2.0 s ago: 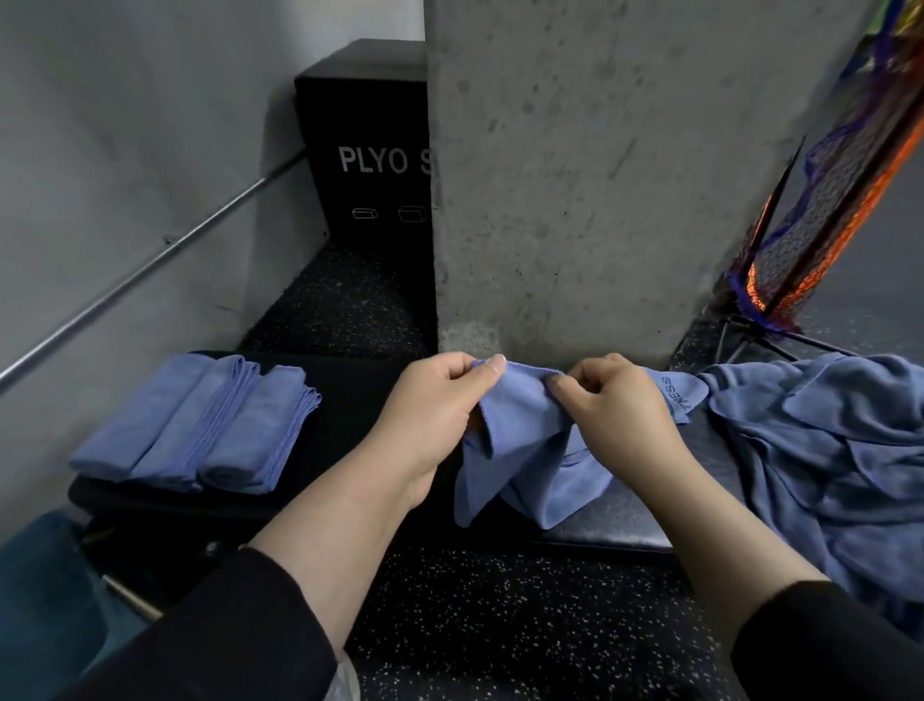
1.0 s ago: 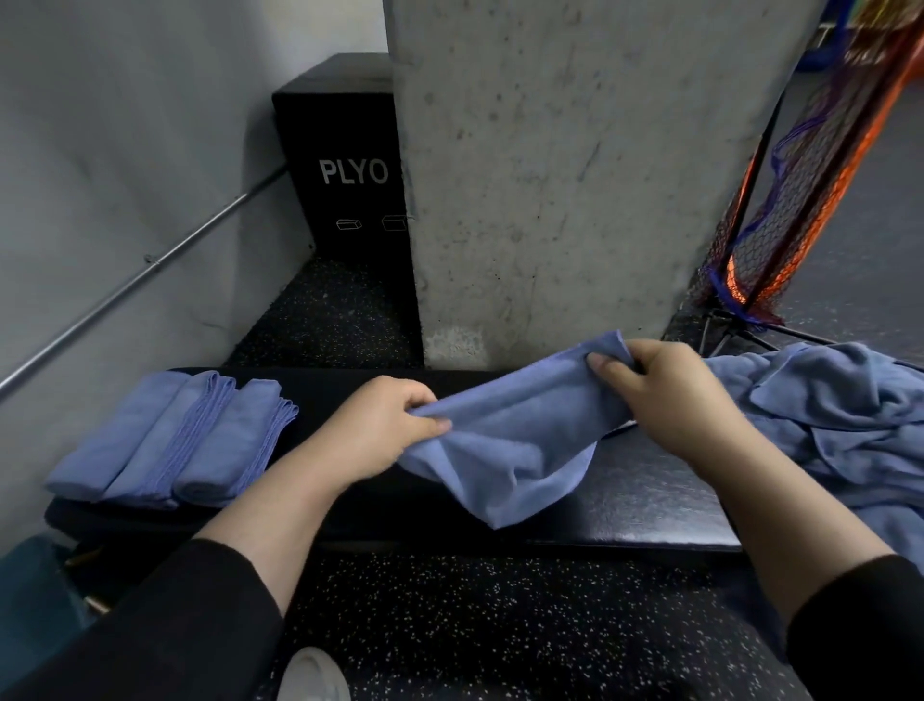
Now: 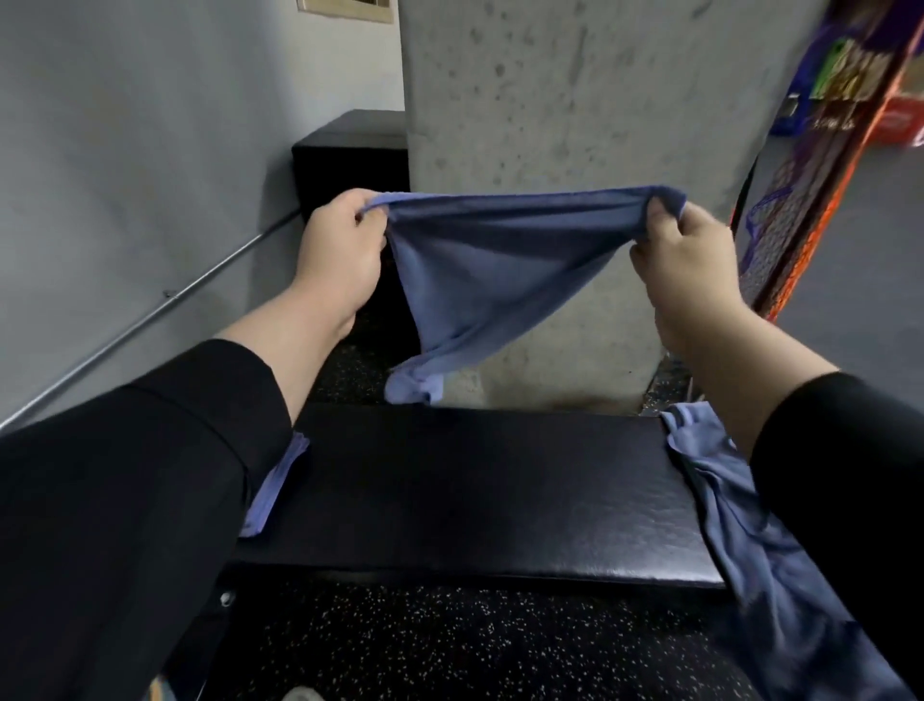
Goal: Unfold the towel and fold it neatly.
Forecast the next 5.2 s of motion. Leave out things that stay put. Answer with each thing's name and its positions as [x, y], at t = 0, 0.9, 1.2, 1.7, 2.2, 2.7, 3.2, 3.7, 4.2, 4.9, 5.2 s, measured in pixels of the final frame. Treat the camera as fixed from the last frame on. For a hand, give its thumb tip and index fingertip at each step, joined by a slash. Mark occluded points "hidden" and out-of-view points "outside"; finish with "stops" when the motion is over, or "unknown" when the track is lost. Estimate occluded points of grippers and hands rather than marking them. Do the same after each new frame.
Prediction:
blue towel with lettering: [491, 267] [487, 454] [493, 289] [502, 395] [495, 487] [506, 535] [496, 503] [507, 522] [510, 509] [509, 531] [509, 525]
left hand: [378, 210]/[401, 213] [388, 411]/[394, 417] [377, 246]/[401, 249] [366, 358]/[371, 383] [389, 500]/[364, 524] [390, 525]/[400, 546] [409, 449]/[410, 465] [403, 507]/[392, 528] [395, 411]/[405, 423] [411, 478]/[403, 497] [387, 443]/[396, 458]
right hand: [654, 197]/[636, 224] [585, 403]/[576, 427] [635, 231]/[620, 267] [648, 379]/[648, 414] [602, 516]/[615, 546] [597, 511]/[610, 544] [585, 451]/[597, 486] [601, 510]/[620, 545] [604, 414]/[590, 446] [595, 486]/[605, 518] [614, 442]/[604, 468]

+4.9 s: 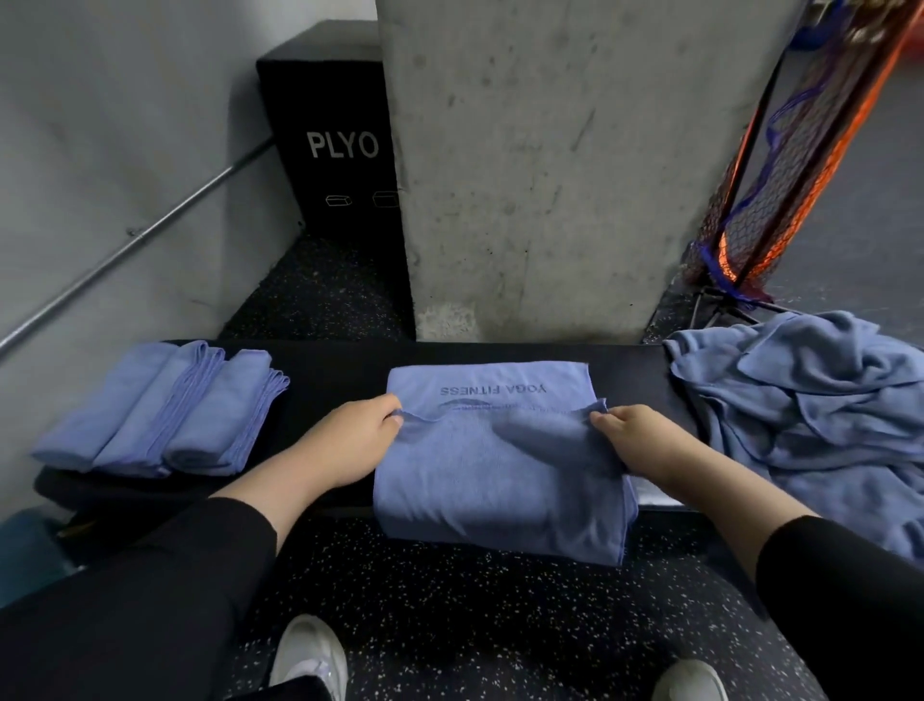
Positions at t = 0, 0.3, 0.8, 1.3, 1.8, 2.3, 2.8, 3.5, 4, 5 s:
blue towel with lettering: [502, 463] [501, 455] [502, 456] [505, 458] [502, 445] [508, 450] [520, 453] [493, 418] [497, 426] [508, 451]
left hand: [398, 411]/[389, 432] [367, 373]/[378, 389] [383, 363]/[385, 378] [396, 369]/[409, 346] [399, 369]/[394, 370] [347, 351]/[321, 361] [355, 334]/[337, 342] [464, 442]/[455, 396] [417, 512]/[415, 464] [380, 423]/[369, 443]
right hand: [593, 415]/[603, 447] [616, 366]/[604, 395] [590, 359]/[595, 377] [571, 376]/[572, 351] [579, 368]/[596, 368] [655, 349]/[679, 357] [692, 332]/[696, 336] [522, 446]/[533, 403] [581, 520]/[577, 481] [631, 413]/[622, 428]

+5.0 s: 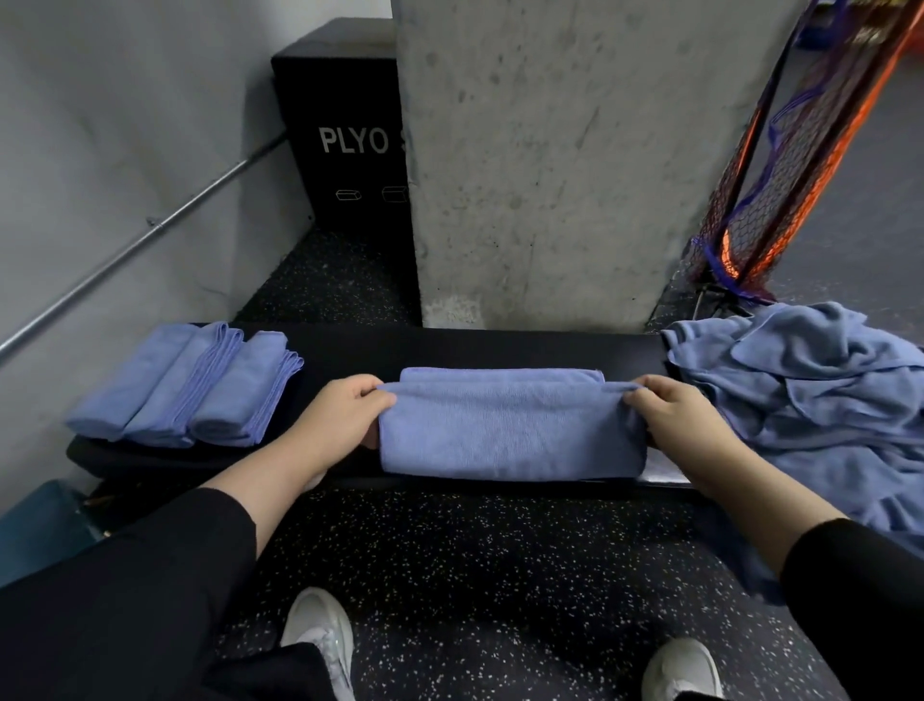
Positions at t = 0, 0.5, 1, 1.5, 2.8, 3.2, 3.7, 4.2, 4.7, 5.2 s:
blue towel with lettering: [510, 426] [507, 410] [504, 411] [500, 411] [494, 385] [501, 379] [487, 414] [485, 384] stops
left hand: [391, 398]/[380, 416] [402, 362]/[397, 373] [482, 416]/[483, 379] [466, 409]/[466, 370] [447, 459]/[455, 427] [460, 414]/[449, 427] [450, 421]/[459, 399] [441, 351]/[430, 311] [469, 390]/[472, 362] [449, 398]/[451, 382]
right hand: [627, 393]/[618, 407] [593, 362]/[604, 381] [511, 407]/[523, 376] [522, 416]/[522, 388] [513, 460]/[516, 455] [535, 430]/[538, 425] [525, 412]/[529, 427] [526, 348]/[525, 351] [502, 392]/[497, 372] [516, 428]/[512, 393]

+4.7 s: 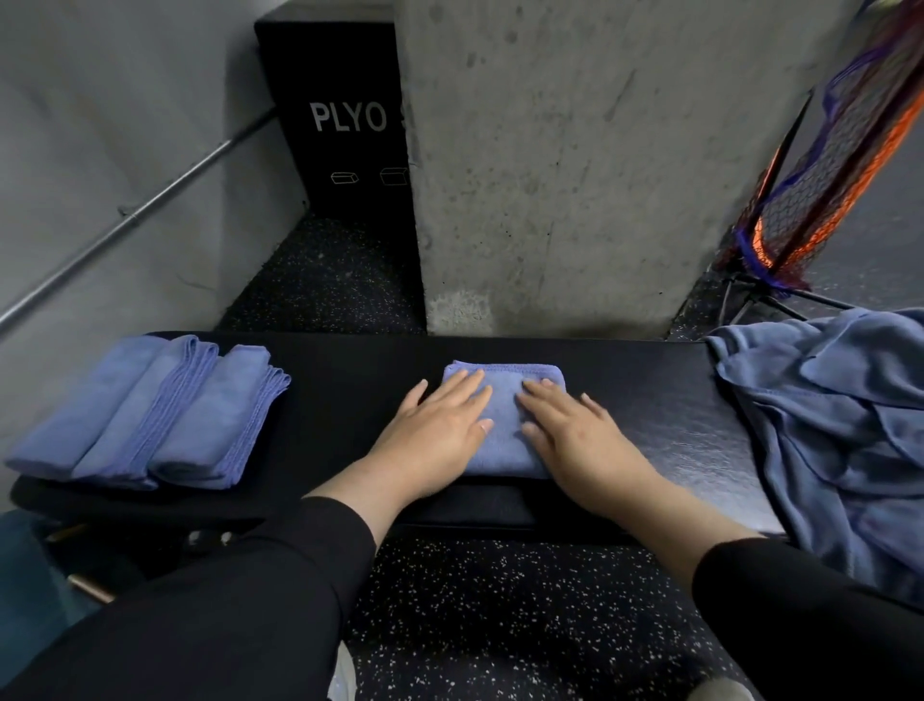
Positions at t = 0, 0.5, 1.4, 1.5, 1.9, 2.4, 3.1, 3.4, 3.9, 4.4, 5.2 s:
blue towel with lettering: [504, 418] [504, 420] [509, 479] [511, 470] [494, 453] [502, 460] [429, 424] [418, 456] [289, 422] [137, 378] [127, 382]
left hand: [485, 416]/[488, 379] [464, 432]/[464, 405] [463, 459]/[438, 470] [466, 443]/[447, 452] [467, 414]/[468, 389] [474, 477]/[474, 413] [432, 396]/[434, 404] [426, 396]/[428, 398] [331, 436]/[324, 429] [62, 401]/[87, 377] [149, 385]/[168, 367]
right hand: [527, 423]/[518, 392] [544, 469]/[538, 420] [554, 473]/[568, 471] [551, 452]/[565, 450] [510, 471]/[506, 426] [526, 499]/[526, 412] [447, 500]/[460, 431] [436, 421]/[430, 414] [334, 398]/[353, 368] [183, 356]/[228, 327] [199, 358]/[212, 329]

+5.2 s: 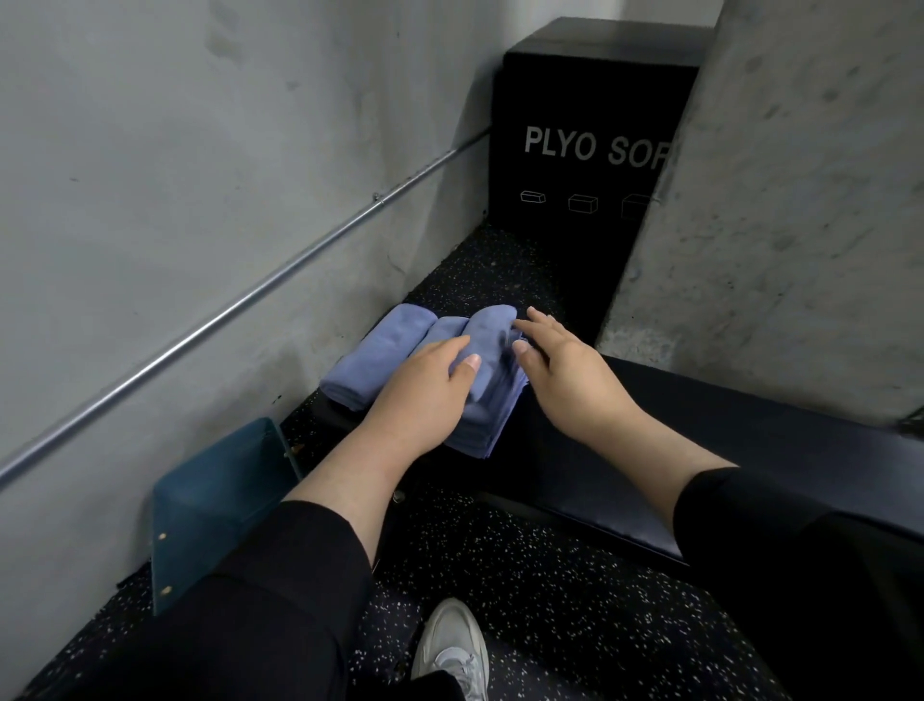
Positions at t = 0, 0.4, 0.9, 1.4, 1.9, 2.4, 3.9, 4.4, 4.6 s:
blue towel with lettering: [488, 351] [495, 358] [494, 370] [504, 352] [484, 358] stops
blue towel: hidden hidden hidden hidden hidden hidden outside [857, 451] [844, 462]
left hand: [472, 355]/[473, 342] [483, 382]/[486, 352] [485, 401]/[483, 359] [498, 365]/[504, 341] [681, 355]/[671, 330] outside outside [789, 346]/[792, 379] [764, 322]/[763, 358]
right hand: [517, 343]/[516, 320] [549, 364]/[533, 325] [543, 390]/[506, 355] [557, 362]/[529, 317] [831, 461]/[821, 411] outside outside [870, 363]/[873, 380] [837, 420]/[853, 421]

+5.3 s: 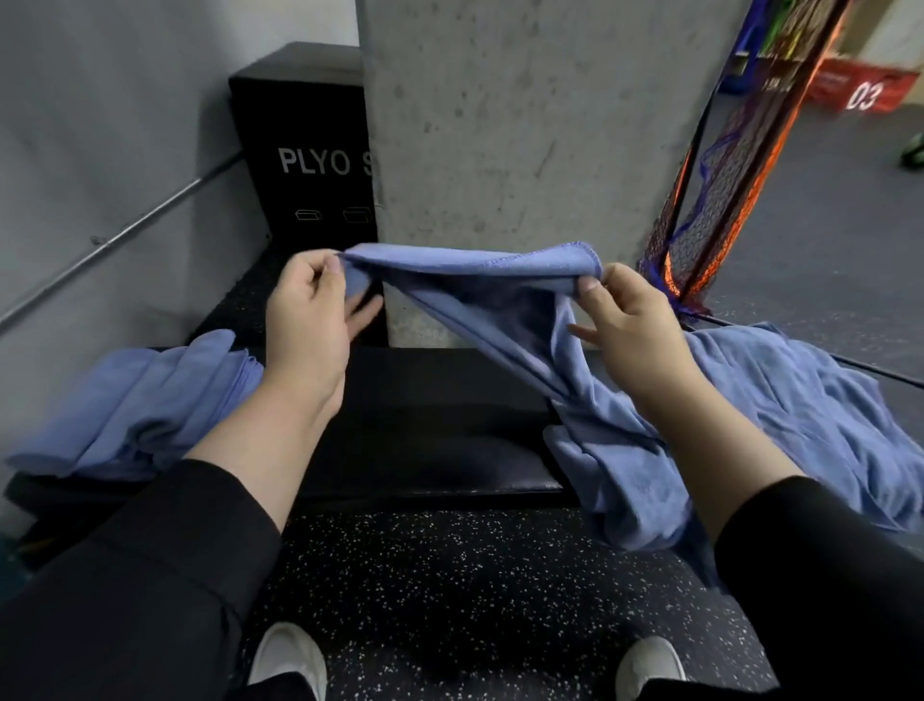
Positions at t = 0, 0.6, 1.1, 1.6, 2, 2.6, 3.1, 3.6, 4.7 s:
blue towel: [505, 311] [474, 400] [489, 401] [513, 405] [512, 401] [427, 387] [396, 297] [408, 332] [497, 140]
crumpled blue towel: [624, 491] [617, 487] [649, 473] [728, 431] [704, 459] stops
left hand: [331, 264]/[349, 266] [426, 323]/[433, 334] [501, 422]/[513, 389] [495, 404]/[493, 398] [508, 339]/[504, 359] [382, 303]/[397, 309] [175, 137]/[197, 164] [238, 190]/[239, 235] [306, 41]/[324, 42]
right hand: [582, 280]/[573, 298] [594, 491]/[590, 445] [650, 397]/[642, 399] [753, 397]/[758, 392] [552, 393]/[561, 371] [445, 379]/[430, 356] [459, 231]/[489, 244] [542, 265]/[557, 271] [654, 48]/[658, 62]

